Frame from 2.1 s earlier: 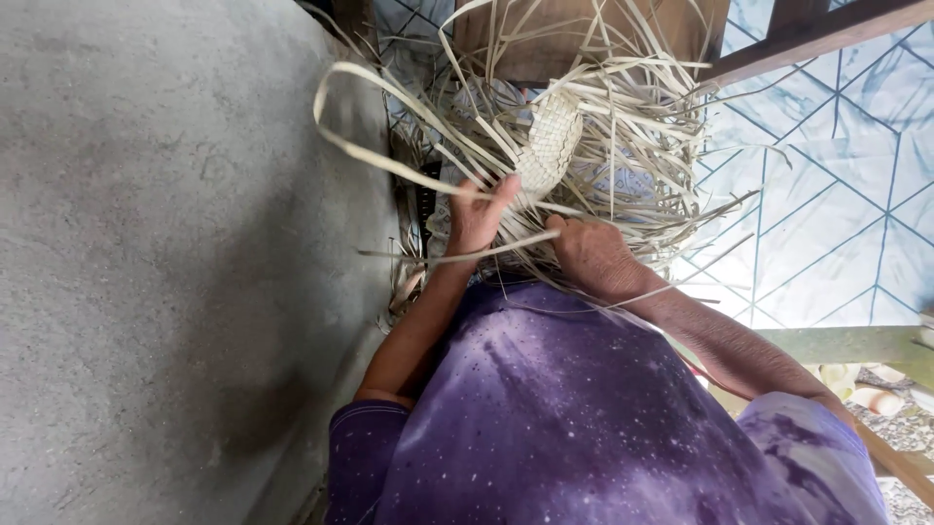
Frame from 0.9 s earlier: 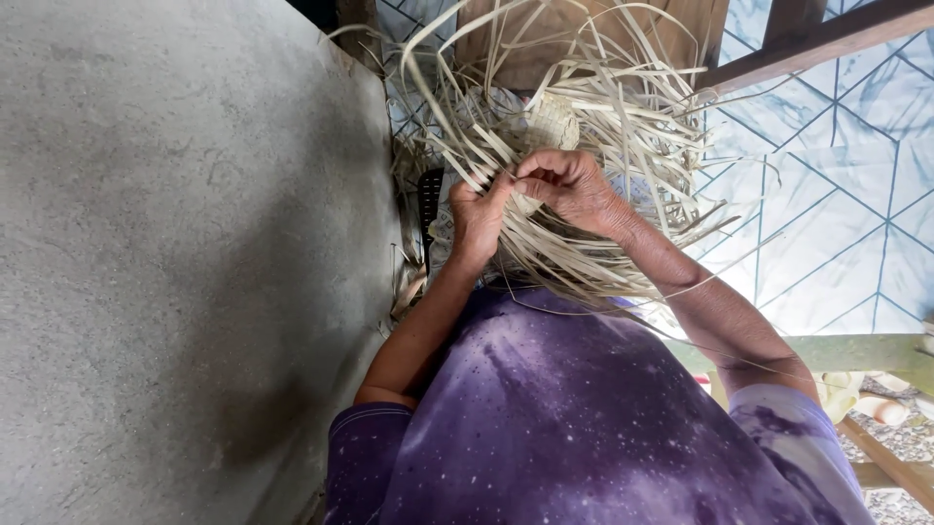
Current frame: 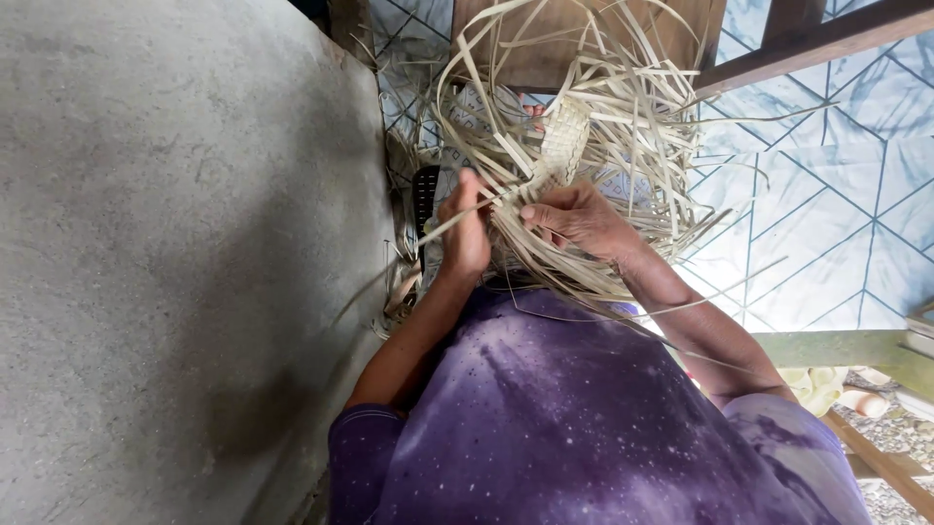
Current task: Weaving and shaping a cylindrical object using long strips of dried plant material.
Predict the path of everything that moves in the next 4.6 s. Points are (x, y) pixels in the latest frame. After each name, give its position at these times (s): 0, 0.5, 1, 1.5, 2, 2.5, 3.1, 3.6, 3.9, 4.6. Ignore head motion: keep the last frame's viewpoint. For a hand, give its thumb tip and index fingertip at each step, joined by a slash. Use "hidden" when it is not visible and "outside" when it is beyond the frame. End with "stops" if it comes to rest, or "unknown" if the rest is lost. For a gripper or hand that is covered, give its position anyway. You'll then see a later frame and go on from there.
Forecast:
woven straw band with long loose strips: (555, 160) (553, 159) (545, 161) (545, 161) (545, 163) (548, 150) stops
left hand: (470, 172)/(491, 199) (512, 186)/(502, 177) (491, 206)/(482, 208) (495, 208)/(487, 206) (501, 203)/(496, 206) (501, 205)/(493, 208) (491, 204)/(487, 199) (502, 205)/(495, 205) (491, 202)/(498, 204) (497, 195)/(504, 192)
right hand: (527, 214)/(531, 229) (519, 215)/(533, 231) (515, 213)/(525, 228) (526, 222)/(524, 213) (522, 262)/(525, 211) (502, 201)/(490, 174) (484, 194)/(478, 194) (492, 190)/(486, 193) (503, 205)/(493, 205) (509, 207)/(501, 205)

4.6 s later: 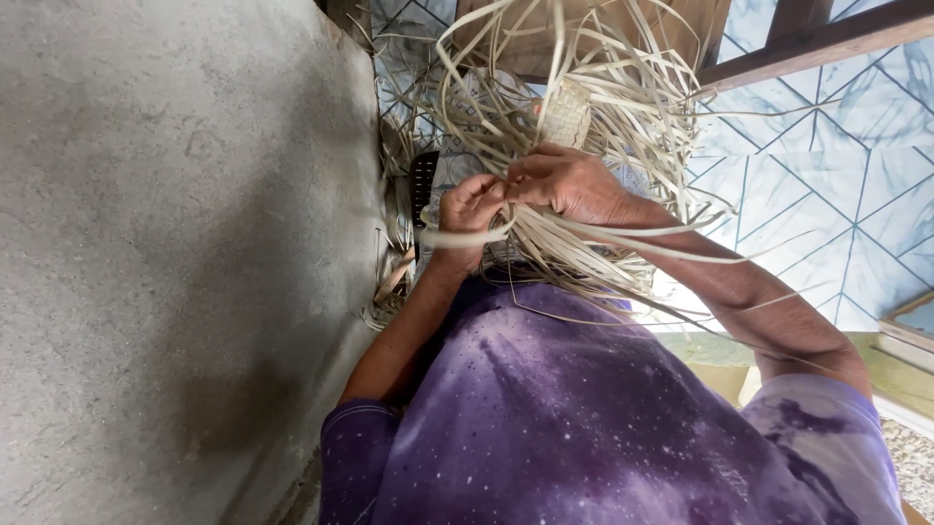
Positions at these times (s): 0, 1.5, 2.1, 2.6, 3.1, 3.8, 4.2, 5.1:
woven straw band with long loose strips: (558, 140) (552, 160) (555, 145) (552, 145) (550, 147) stops
left hand: (503, 187)/(509, 184) (527, 198)/(520, 196) (508, 183)/(508, 191) (515, 182)/(513, 190) (518, 193)/(513, 188) (505, 186)/(506, 183) (504, 180)/(508, 185) (522, 182)/(522, 187)
right hand: (514, 200)/(507, 197) (512, 171)/(519, 169) (519, 203)/(515, 194) (526, 204)/(520, 195) (527, 192)/(505, 184) (527, 203)/(514, 186) (527, 208)/(519, 206) (538, 203)/(530, 200)

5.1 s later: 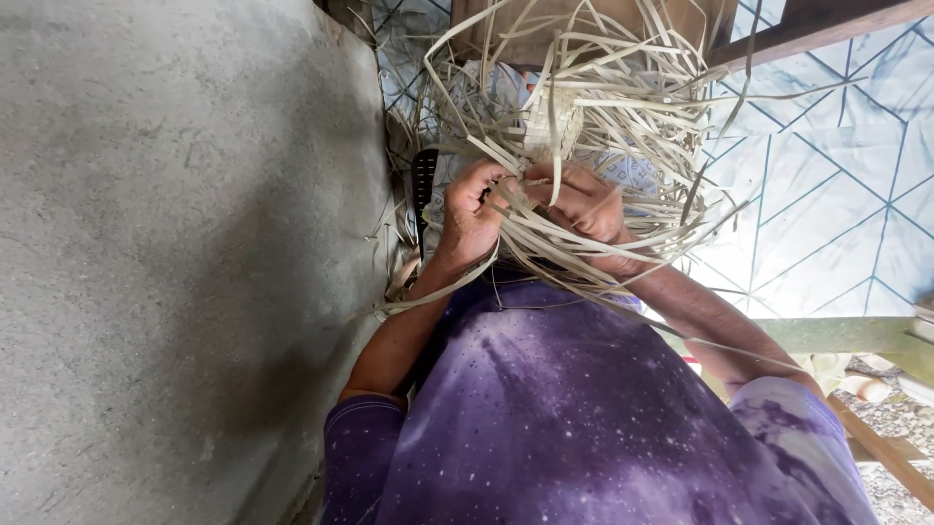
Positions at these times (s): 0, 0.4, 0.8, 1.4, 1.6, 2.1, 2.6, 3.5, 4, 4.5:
woven straw band with long loose strips: (546, 146) (541, 152) (539, 158) (538, 142) (539, 136) (530, 139) (542, 138) (533, 156) (545, 149) (544, 127)
left hand: (515, 177)/(515, 181) (514, 182)/(511, 176) (504, 179)/(508, 171) (505, 167)/(505, 174) (504, 154)/(505, 157) (502, 151)/(500, 157) (518, 165)/(503, 147) (334, 85)/(346, 94) (529, 170)/(522, 170) (514, 157)/(501, 148)
right hand: (532, 198)/(523, 195) (499, 168)/(500, 160) (505, 170)/(496, 163) (529, 218)/(517, 197) (497, 261)/(496, 190) (613, 142)/(596, 135) (544, 251)/(525, 242) (540, 227)/(553, 238) (514, 215)/(525, 222) (518, 163)/(505, 148)

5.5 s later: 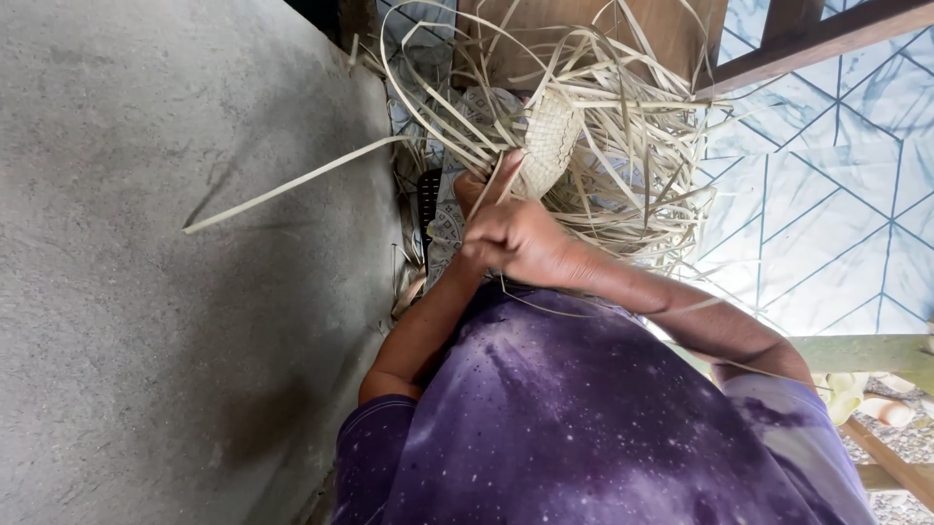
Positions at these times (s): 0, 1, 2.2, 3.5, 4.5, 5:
left hand: (522, 164)/(516, 164) (492, 229)/(488, 240) (504, 200)/(499, 203) stops
right hand: (468, 254)/(467, 252) (534, 215)/(540, 207) (507, 267)/(511, 203) (501, 187)/(503, 197) (495, 182)/(527, 188) (504, 201)/(508, 201)

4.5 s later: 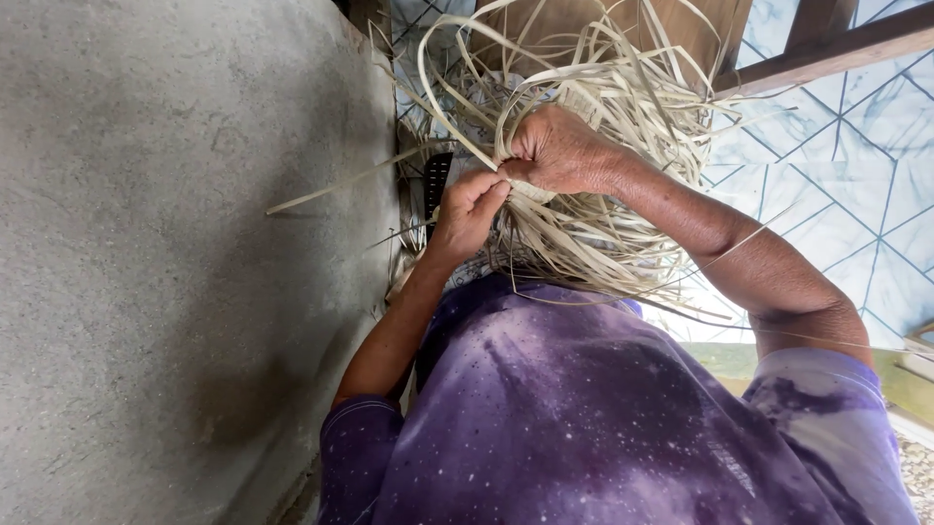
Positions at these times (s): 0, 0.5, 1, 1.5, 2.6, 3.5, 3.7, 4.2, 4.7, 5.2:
woven straw band with long loose strips: (560, 146) (568, 145) (565, 146) (562, 149) (559, 153) (555, 160) (548, 160) (552, 146) (551, 158) (546, 144)
left hand: (509, 187)/(508, 187) (510, 183)/(511, 189) (506, 173)/(512, 175) (511, 177)/(511, 170) (529, 182)/(522, 180) (518, 181)/(522, 179) (513, 175)/(517, 177) (518, 172)/(518, 158) (532, 181)/(521, 175) (523, 160)/(518, 156)
right hand: (505, 170)/(538, 177) (514, 190)/(518, 190) (513, 172)/(510, 171) (525, 170)/(517, 177) (508, 168)/(509, 159) (513, 157)/(524, 159) (525, 160)/(527, 162) (551, 182)/(536, 178) (521, 152)/(521, 153) (546, 197)/(535, 177)

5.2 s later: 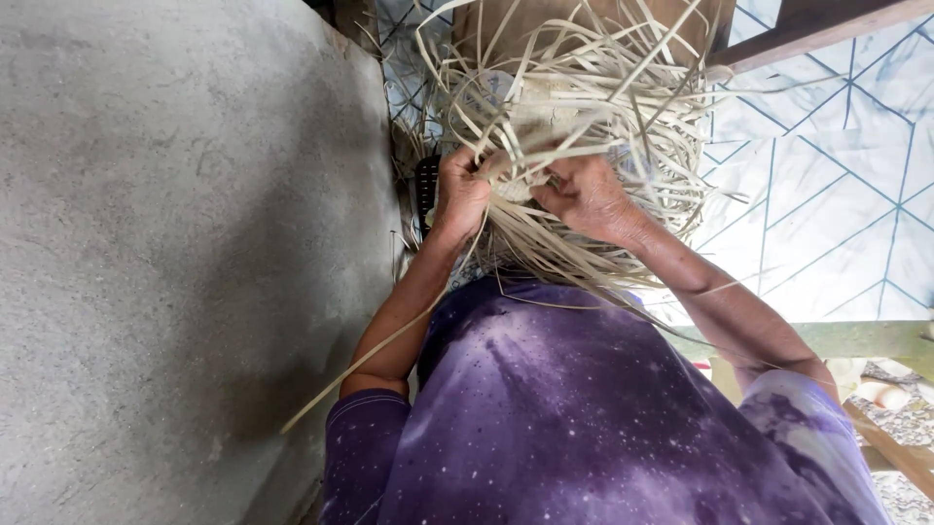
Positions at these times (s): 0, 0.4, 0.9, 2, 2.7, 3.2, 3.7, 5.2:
woven straw band with long loose strips: (531, 143) (531, 134) (523, 137) (530, 161) (536, 146) (608, 152) (585, 132) (586, 170)
left hand: (511, 160)/(505, 156) (525, 166)/(517, 160) (495, 154)/(493, 162) (453, 129)/(457, 131) (453, 123)/(455, 115) (640, 267)/(638, 256) (441, 0)/(458, 22) unknown
right hand: (534, 196)/(521, 177) (463, 250)/(458, 175) (581, 164)/(570, 176) (573, 230)/(570, 237) (546, 210)/(545, 177) (880, 166)/(881, 151) (834, 175)/(815, 147) (546, 238)/(560, 235)

